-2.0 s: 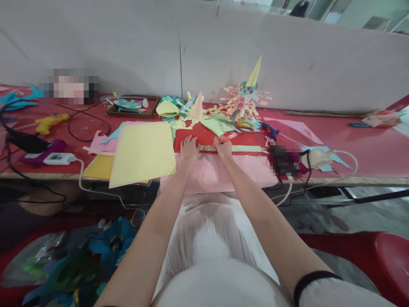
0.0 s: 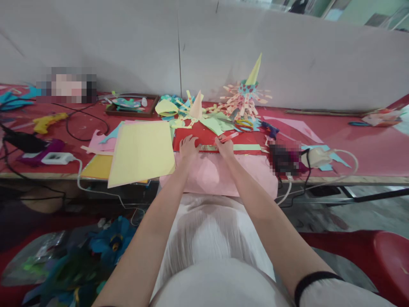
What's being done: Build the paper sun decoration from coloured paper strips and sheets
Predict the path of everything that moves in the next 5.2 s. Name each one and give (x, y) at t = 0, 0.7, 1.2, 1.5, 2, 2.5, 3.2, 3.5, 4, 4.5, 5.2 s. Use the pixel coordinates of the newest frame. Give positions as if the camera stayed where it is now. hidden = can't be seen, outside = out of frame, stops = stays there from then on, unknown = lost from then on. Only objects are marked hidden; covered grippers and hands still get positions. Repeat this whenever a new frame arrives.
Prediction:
pink pen: (228, 137) (230, 137) (231, 136) (233, 137) (231, 137) (231, 137) (235, 137) (237, 136) (232, 139) (227, 138) (228, 138)

